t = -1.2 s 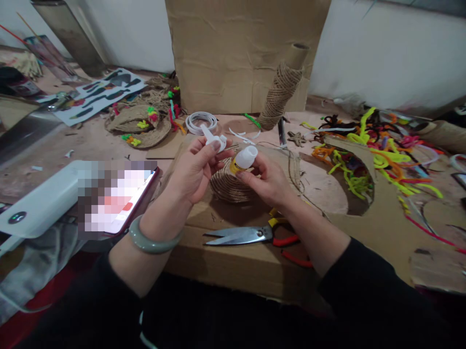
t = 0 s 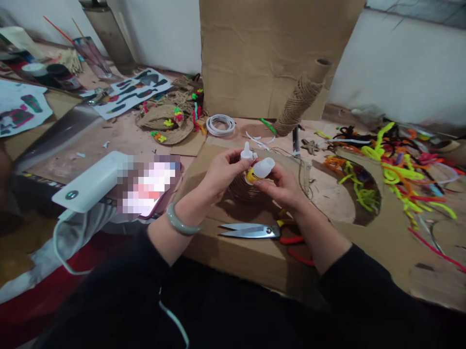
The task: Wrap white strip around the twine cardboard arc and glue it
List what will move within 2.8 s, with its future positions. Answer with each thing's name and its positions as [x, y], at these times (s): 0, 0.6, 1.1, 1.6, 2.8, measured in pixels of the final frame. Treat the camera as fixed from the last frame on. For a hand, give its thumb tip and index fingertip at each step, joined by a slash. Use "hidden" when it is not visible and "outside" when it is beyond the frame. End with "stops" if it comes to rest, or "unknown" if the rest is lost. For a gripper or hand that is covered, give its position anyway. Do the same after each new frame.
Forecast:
small glue bottle with yellow label: [259, 171] [249, 172] [247, 171] [248, 176] [239, 171]
white nozzle cap: [248, 154] [241, 151] stops
left hand: [257, 159]/[255, 154] [248, 145]/[244, 156] [247, 144]/[242, 156] [249, 149]/[246, 156] [248, 143]/[243, 153]
right hand: [252, 182]/[248, 165] [242, 180]/[241, 166] [258, 174]/[251, 171] [257, 175]/[257, 181] [292, 242]/[273, 224]

